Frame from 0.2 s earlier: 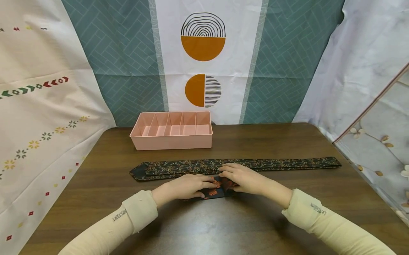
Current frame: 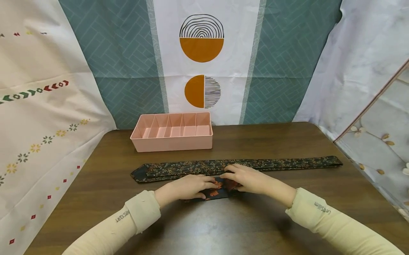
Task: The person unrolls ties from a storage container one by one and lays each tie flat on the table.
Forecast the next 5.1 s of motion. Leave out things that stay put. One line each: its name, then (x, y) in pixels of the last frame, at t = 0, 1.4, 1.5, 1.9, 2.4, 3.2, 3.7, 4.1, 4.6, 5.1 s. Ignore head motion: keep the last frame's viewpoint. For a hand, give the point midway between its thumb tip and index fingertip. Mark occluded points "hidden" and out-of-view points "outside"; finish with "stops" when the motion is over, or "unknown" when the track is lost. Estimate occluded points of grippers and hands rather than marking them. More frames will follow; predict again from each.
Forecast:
navy tie with orange flowers: (219, 189) (218, 189) (217, 189) (215, 189) (212, 189) (211, 190) (210, 190) (209, 190) (208, 191) (206, 190)
left hand: (211, 193) (202, 195) (202, 195) (198, 196) (192, 197) (188, 197) (186, 197) (183, 197) (179, 198) (176, 198)
right hand: (226, 184) (232, 185) (231, 185) (231, 186) (232, 185) (233, 184) (237, 187) stops

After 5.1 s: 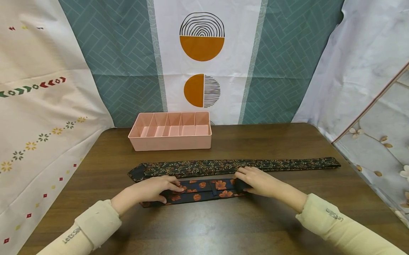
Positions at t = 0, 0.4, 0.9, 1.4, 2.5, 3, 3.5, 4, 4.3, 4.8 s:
navy tie with orange flowers: (204, 191) (203, 190) (203, 190) (205, 190) (207, 190) (209, 190) (210, 189) (212, 189) stops
left hand: (174, 198) (170, 198) (168, 197) (168, 197) (167, 197) stops
right hand: (237, 186) (237, 186) (239, 186) (245, 185) (250, 184) (252, 184) (257, 183) (261, 182) (261, 182) (266, 183)

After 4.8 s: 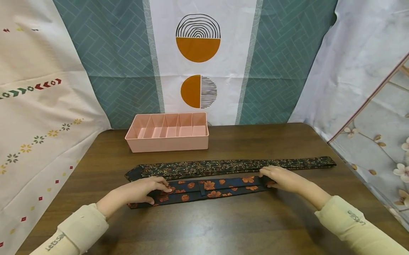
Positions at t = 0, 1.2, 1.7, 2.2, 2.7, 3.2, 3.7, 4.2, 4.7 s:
navy tie with orange flowers: (212, 188) (215, 188) (217, 187) (219, 187) (220, 187) (221, 187) (222, 187) (224, 187) (226, 186)
right hand: (262, 182) (272, 183) (275, 182) (281, 181) (284, 181) (289, 182) (291, 182) (295, 182) (299, 181)

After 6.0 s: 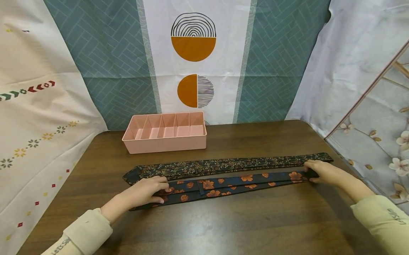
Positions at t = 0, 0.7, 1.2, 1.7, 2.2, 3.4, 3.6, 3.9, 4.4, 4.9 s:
right hand: (305, 178) (312, 176) (315, 177) (318, 175) (321, 174) (324, 170) (320, 163) stops

